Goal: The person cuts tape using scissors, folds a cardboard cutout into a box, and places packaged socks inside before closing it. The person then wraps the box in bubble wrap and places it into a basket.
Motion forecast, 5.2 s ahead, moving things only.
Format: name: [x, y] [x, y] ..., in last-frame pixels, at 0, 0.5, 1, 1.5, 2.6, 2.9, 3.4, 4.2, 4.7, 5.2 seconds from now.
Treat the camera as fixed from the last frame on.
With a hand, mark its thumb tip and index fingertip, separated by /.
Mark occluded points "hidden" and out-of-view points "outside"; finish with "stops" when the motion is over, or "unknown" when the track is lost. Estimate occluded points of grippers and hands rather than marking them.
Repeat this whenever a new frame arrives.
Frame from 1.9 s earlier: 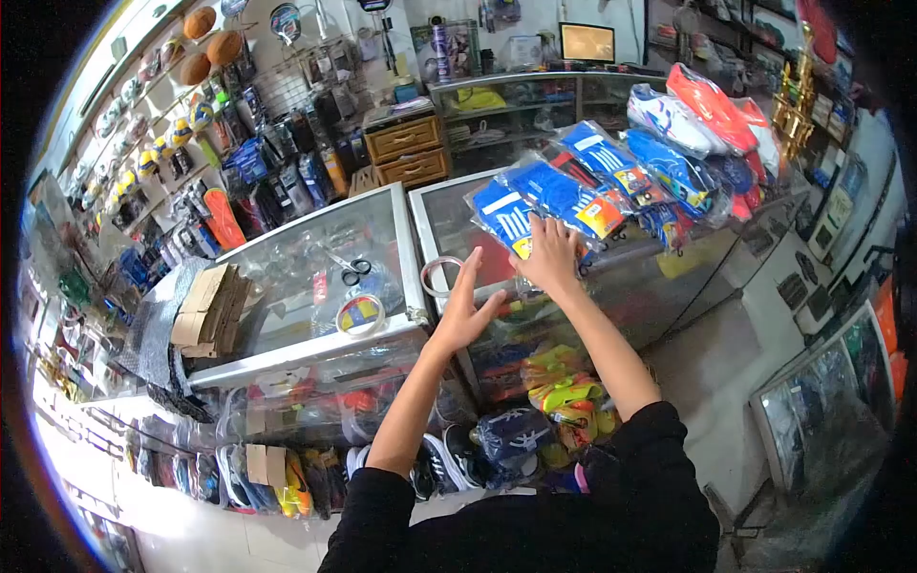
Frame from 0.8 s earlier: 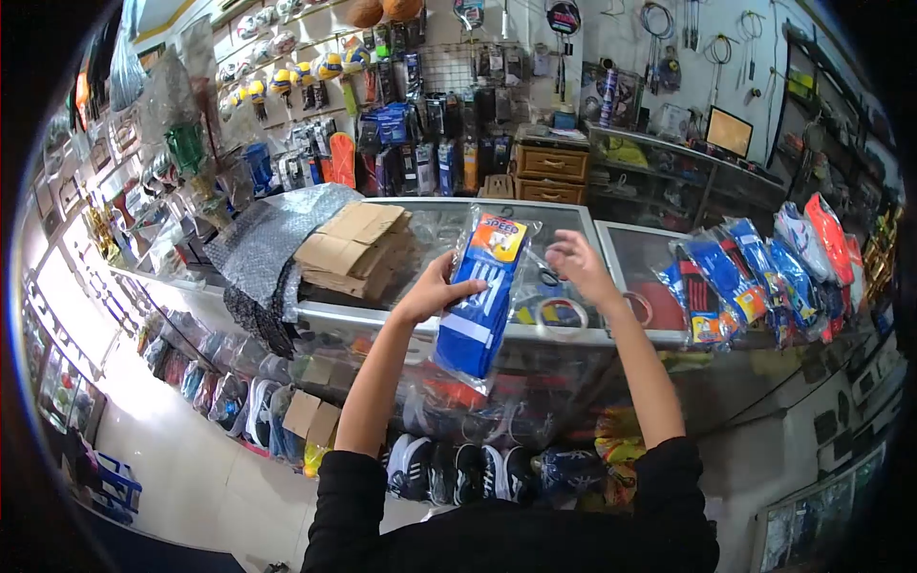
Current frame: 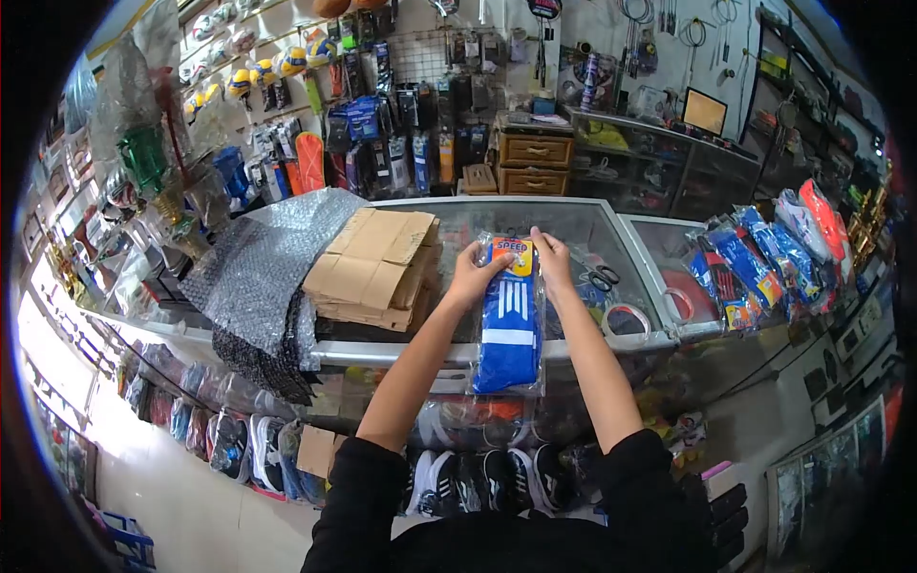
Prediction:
packaged blue socks with white stripes: [509, 315] [510, 323] [503, 317] [498, 276] [499, 244] [489, 241] [506, 201] [481, 235] stops
left hand: [511, 256]/[504, 248] [521, 277]/[513, 268] [473, 237]/[482, 249] [484, 248]/[483, 247] [480, 245]/[467, 224] [473, 244]/[455, 223] [471, 244]/[456, 226] [484, 270]/[477, 243] [641, 334]/[647, 301] [639, 352]/[647, 328]
right hand: [532, 228]/[523, 241] [522, 233]/[524, 240] [523, 234]/[512, 243] [522, 243]/[520, 245] [533, 246]/[520, 228] [510, 283]/[513, 248] [507, 239]/[509, 222] [500, 269]/[504, 251] [666, 304]/[670, 292] [670, 336]/[675, 329]

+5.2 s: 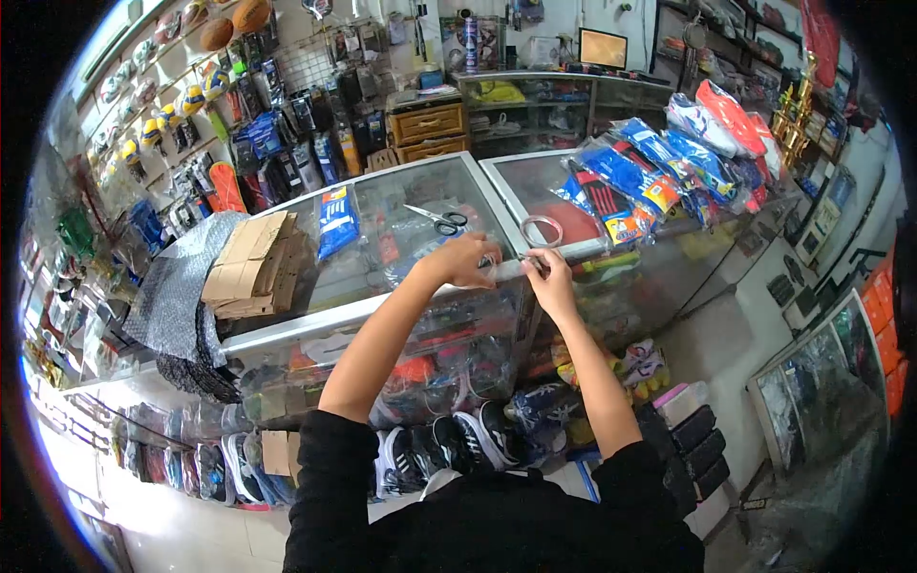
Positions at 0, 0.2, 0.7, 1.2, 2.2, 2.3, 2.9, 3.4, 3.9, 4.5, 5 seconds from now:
roll of clear tape: [484, 264] [483, 259] [468, 232] [397, 264] [389, 262] stops
black-handled scissors: [440, 219] [440, 219] [440, 219] [440, 219] [440, 219] [440, 219] [452, 204] [440, 219] [435, 218] [436, 237] [398, 239]
left hand: [488, 286]/[495, 260] [488, 279]/[495, 261] [484, 244]/[490, 234] [400, 254]/[400, 236] [386, 269]/[378, 217] [386, 265]/[377, 216] [387, 257]/[376, 214] [387, 258]/[377, 213] [388, 258]/[378, 215] stops
right hand: [525, 262]/[530, 254] [525, 263]/[531, 255] [526, 264]/[533, 256] [418, 222]/[412, 235] [380, 210]/[385, 197] [420, 208]/[426, 195] [459, 209]/[462, 201] [445, 237]/[459, 216] [440, 228]/[457, 224] [439, 242]/[445, 233] [370, 214]/[369, 190]

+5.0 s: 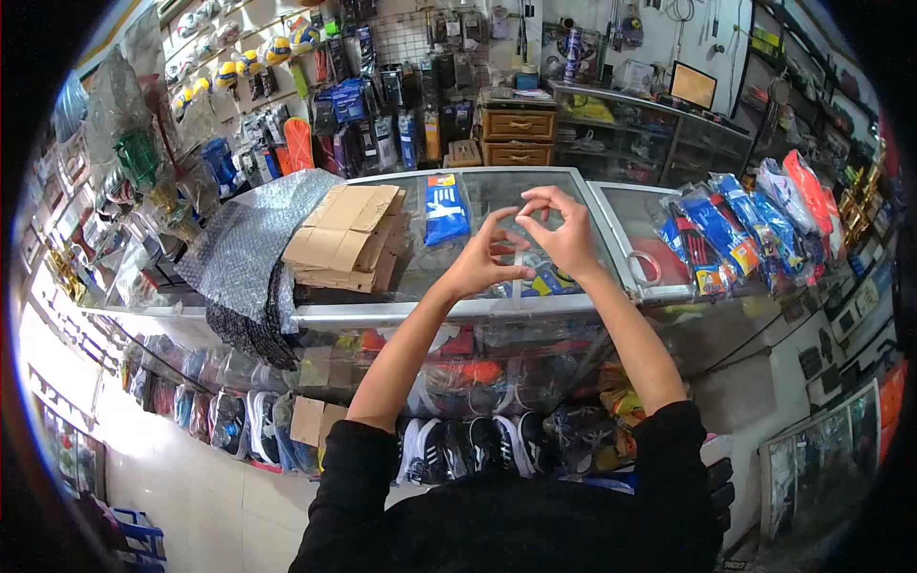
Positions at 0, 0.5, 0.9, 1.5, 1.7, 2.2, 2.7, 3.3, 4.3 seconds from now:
black-handled scissors: [542, 254] [542, 254] [542, 254] [542, 254] [560, 257] [604, 232] [585, 240] [556, 244] hidden
right hand: [521, 220]/[525, 197] [503, 263]/[508, 227] [523, 237]/[532, 213] [542, 225]/[551, 204] [565, 276]/[573, 266] [608, 250]/[615, 221] [594, 259]/[605, 245] [565, 256]/[574, 249] [521, 265]/[529, 256]

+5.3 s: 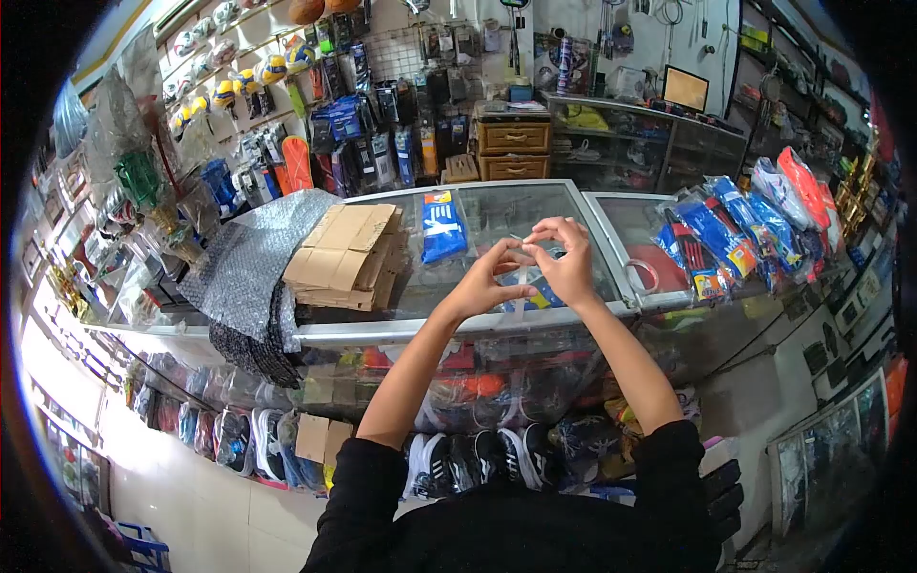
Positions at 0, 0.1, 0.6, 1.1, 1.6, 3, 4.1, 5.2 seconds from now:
roll of clear tape: [521, 282] [523, 282] [520, 282] [521, 280] [522, 282] [549, 298] [599, 307] [598, 303]
black-handled scissors: hidden hidden [551, 258] [577, 251] [590, 262] [548, 271] stops
left hand: [534, 294]/[529, 246] [534, 293]/[529, 246] [531, 284]/[522, 241] [530, 281]/[522, 243] [533, 280]/[525, 243] [573, 302]/[561, 240] [595, 298]/[594, 282] [539, 315]/[547, 284]
right hand: [528, 247]/[534, 233] [529, 244]/[536, 230] [556, 273]/[569, 265] [575, 260]/[580, 245] [596, 282]/[608, 266] [570, 270]/[582, 254] [600, 276]/[604, 249] [509, 325]/[510, 293]

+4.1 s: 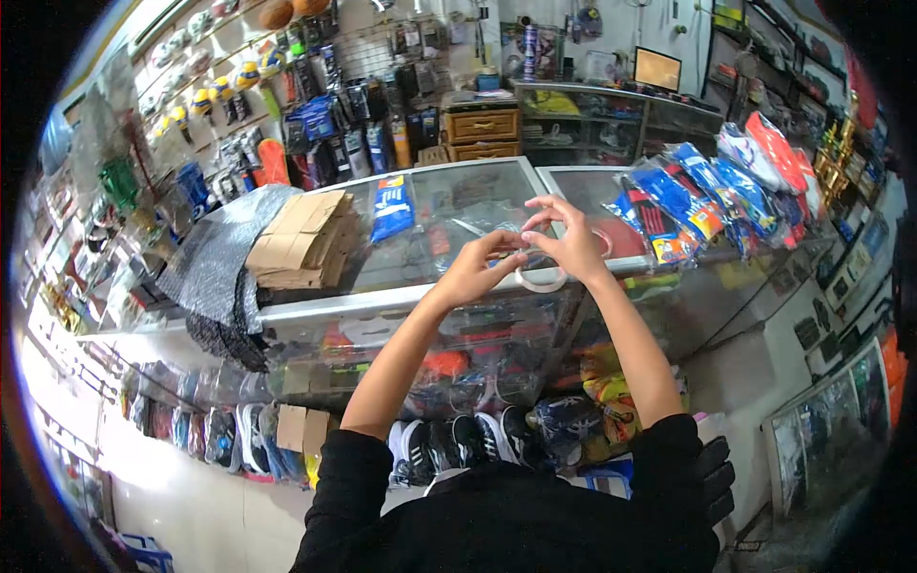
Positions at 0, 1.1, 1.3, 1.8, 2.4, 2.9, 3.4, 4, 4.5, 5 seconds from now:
small foldable cardboard box: [297, 229] [297, 229] [297, 229] [293, 233] [291, 204] [412, 226] [439, 237] [429, 238] [415, 246] [409, 259]
left hand: [522, 257]/[524, 242] [477, 282]/[482, 251] [428, 277]/[428, 242] [296, 279]/[275, 242] [258, 235]/[261, 243] [350, 219]/[355, 198] [420, 239]/[388, 193] [391, 192]/[375, 180] [372, 224]/[370, 195] [359, 251]/[354, 222]
right hand: [526, 235]/[529, 207] [428, 285]/[422, 251] [386, 259]/[385, 227] [311, 273]/[316, 240] [333, 252]/[341, 223] [405, 242]/[445, 189] [433, 241]/[447, 208] [429, 236]/[437, 195] [397, 245]/[415, 237] [414, 291]/[410, 271]

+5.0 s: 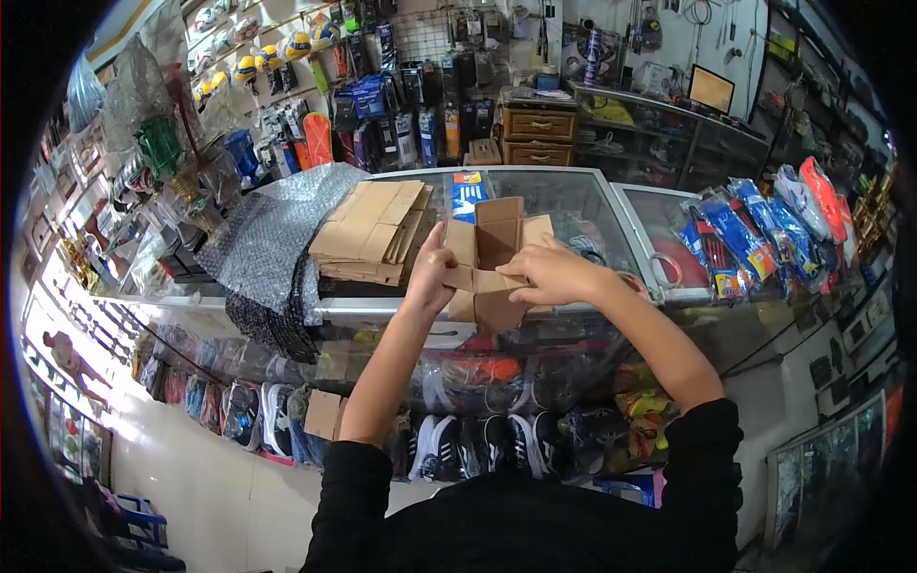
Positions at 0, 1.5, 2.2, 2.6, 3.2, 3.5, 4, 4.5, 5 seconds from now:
small foldable cardboard box: [497, 266] [514, 270] [511, 271] [515, 273] stops
left hand: [455, 255]/[445, 220] [496, 255]/[485, 220] [486, 236]/[492, 228] [480, 250]/[484, 246] [486, 243]/[494, 236] [491, 228]/[474, 208] [520, 279]/[505, 228] [519, 293]/[506, 229] [520, 291]/[510, 225]
right hand: [515, 306]/[507, 283] [535, 252]/[537, 233] [518, 266]/[538, 233] [514, 251]/[533, 228] [527, 263]/[529, 216] [528, 277]/[529, 232] [560, 244]/[563, 225] [537, 251]/[537, 240] [534, 263]/[535, 240]

